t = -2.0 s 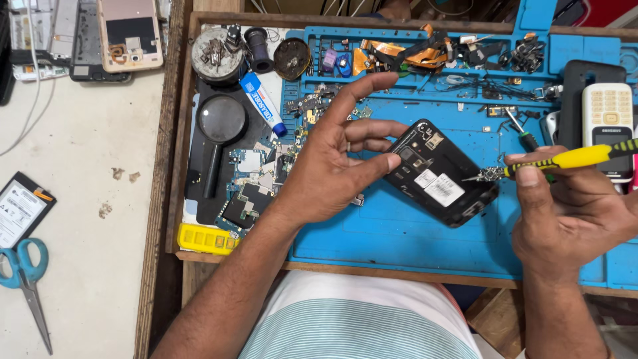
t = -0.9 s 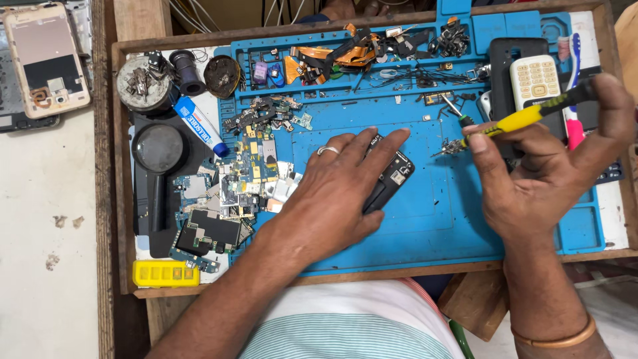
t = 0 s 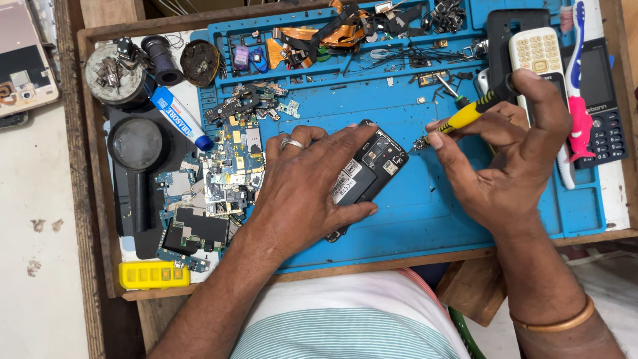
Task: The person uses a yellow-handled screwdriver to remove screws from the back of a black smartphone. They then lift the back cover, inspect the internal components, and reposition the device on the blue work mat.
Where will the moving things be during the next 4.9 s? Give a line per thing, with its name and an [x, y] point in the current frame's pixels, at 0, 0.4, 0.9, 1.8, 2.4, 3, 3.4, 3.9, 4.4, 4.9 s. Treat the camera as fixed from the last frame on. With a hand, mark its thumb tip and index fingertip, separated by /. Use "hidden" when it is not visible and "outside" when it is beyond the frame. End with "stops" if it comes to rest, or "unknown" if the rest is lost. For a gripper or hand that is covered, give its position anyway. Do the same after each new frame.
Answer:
yellow and black screwdriver: [463, 118] [460, 120] [455, 122] [450, 126] [455, 119] [459, 119] [451, 123] [449, 130] [454, 121] [451, 130]
left hand: [373, 221]/[369, 127] [373, 221]/[369, 128] [373, 222]/[370, 129] [371, 227]/[365, 127] [369, 233]/[365, 126] [356, 181]/[350, 158] [358, 179]/[351, 158] stops
right hand: [441, 136]/[515, 89] [437, 139]/[512, 94] [433, 137]/[503, 81] [420, 142]/[500, 84] [428, 141]/[514, 86] [428, 144]/[508, 94] [420, 144]/[499, 84] [424, 148]/[502, 95] [421, 144]/[501, 80] [421, 152]/[495, 92]

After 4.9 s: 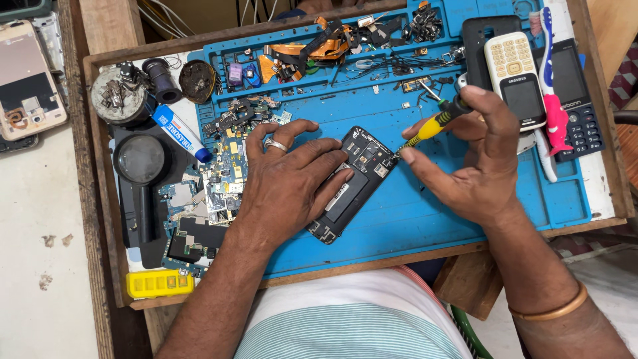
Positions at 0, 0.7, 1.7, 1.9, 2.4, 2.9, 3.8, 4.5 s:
yellow and black screwdriver: [431, 128] [429, 128] [429, 133] [430, 131] [454, 120] [438, 128] [432, 128] [433, 128]
right hand: [406, 151]/[465, 90] [404, 153]/[464, 95] [405, 155]/[464, 104] [403, 153]/[466, 99] [419, 143]/[499, 87] [410, 147]/[482, 91] [407, 147]/[470, 90] [406, 150]/[467, 93]

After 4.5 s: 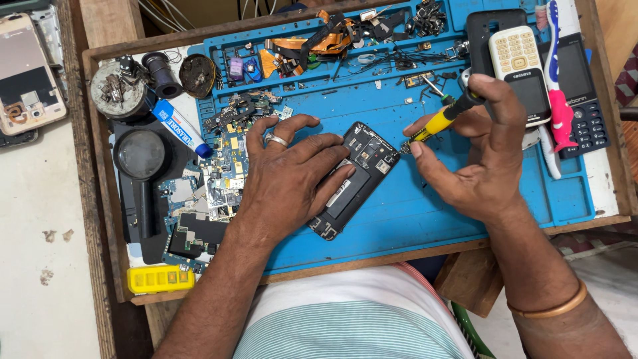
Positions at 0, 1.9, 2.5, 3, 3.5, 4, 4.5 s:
left hand: [351, 172]/[344, 157] [350, 172]/[343, 157] [350, 172]/[343, 158] [368, 203]/[342, 161] [372, 216]/[341, 158] stops
right hand: [410, 145]/[473, 86] [414, 137]/[482, 73] [415, 139]/[476, 75] [408, 140]/[476, 80] [423, 136]/[491, 75] [421, 137]/[486, 72] [422, 137]/[481, 74]

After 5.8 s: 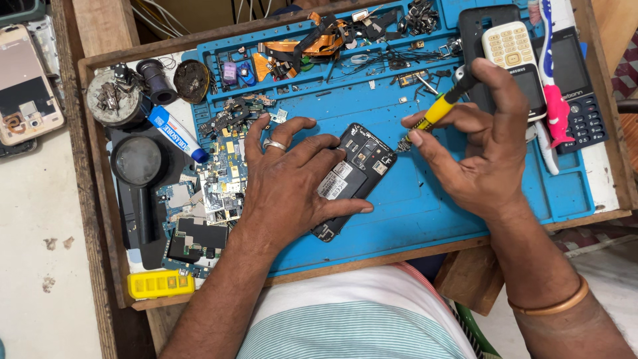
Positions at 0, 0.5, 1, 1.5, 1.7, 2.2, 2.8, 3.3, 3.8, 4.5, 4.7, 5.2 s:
yellow and black screwdriver: [438, 111] [447, 111] [418, 134] [429, 100] [403, 77] [393, 84] [385, 87] [383, 90] [379, 89] [385, 86] [390, 86] [383, 88]
left hand: [369, 217]/[338, 162] [376, 205]/[359, 167] [374, 200]/[360, 186] [373, 209]/[343, 135] [372, 211]/[346, 132] [372, 210]/[344, 128] [371, 211]/[343, 130] [372, 211]/[344, 128] [370, 210]/[344, 126] stops
right hand: [415, 133]/[478, 71] [423, 135]/[497, 55] [397, 161]/[451, 85] [406, 121]/[469, 50] [389, 99]/[444, 28] [382, 105]/[424, 42] [364, 109]/[405, 48] [362, 116]/[407, 50] [368, 116]/[398, 47] [367, 116]/[404, 40] [369, 112]/[412, 37] [368, 114]/[399, 40]

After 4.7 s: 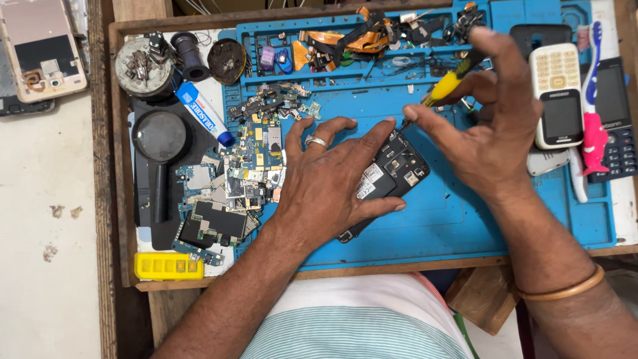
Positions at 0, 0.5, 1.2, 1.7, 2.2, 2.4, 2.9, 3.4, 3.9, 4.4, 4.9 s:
yellow and black screwdriver: [444, 87] [439, 87] [440, 85] [444, 82] [442, 84] [442, 82] [446, 81] [451, 81] [439, 96] [445, 91] [439, 101]
left hand: [402, 212]/[387, 121] [404, 211]/[389, 118] [407, 212]/[390, 119] [406, 212]/[391, 119] [406, 211]/[391, 118] [405, 212]/[391, 118] [406, 211]/[391, 118] [398, 176]/[383, 153] [391, 169]/[378, 159] [392, 177]/[378, 159] [389, 171]/[379, 162]
right hand: [414, 111]/[481, 38] [415, 112]/[470, 39] [416, 111]/[476, 32] [414, 112]/[480, 35] [416, 115]/[479, 39] [419, 113]/[480, 35] [419, 107]/[486, 33] [423, 109]/[495, 24] [412, 122]/[486, 37] [415, 118]/[490, 38] [411, 129]/[484, 51]

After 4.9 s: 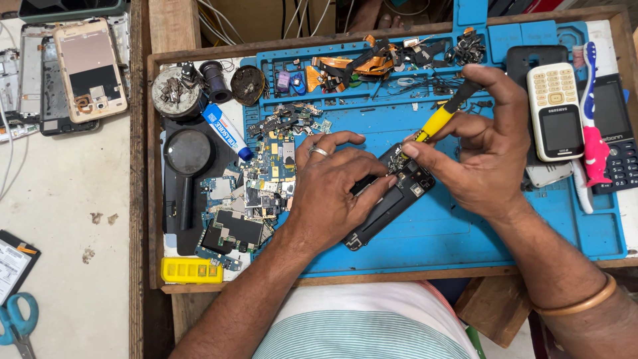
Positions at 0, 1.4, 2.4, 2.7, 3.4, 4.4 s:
black smartphone: [386, 195] [400, 191] [400, 180] [403, 178] [377, 161] [368, 152]
yellow and black screwdriver: [437, 121] [492, 98] [496, 102] [495, 100] [434, 157] [422, 176]
left hand: [393, 183]/[384, 176] [416, 233]/[397, 128] [396, 176]/[385, 133] [390, 172]/[381, 126] [361, 158]/[345, 114] [351, 150]/[334, 110]
right hand: [413, 146]/[473, 76] [463, 108]/[541, 50] [471, 117]/[546, 54] [470, 115]/[544, 53] [424, 165]/[419, 103] [424, 246]/[427, 215]

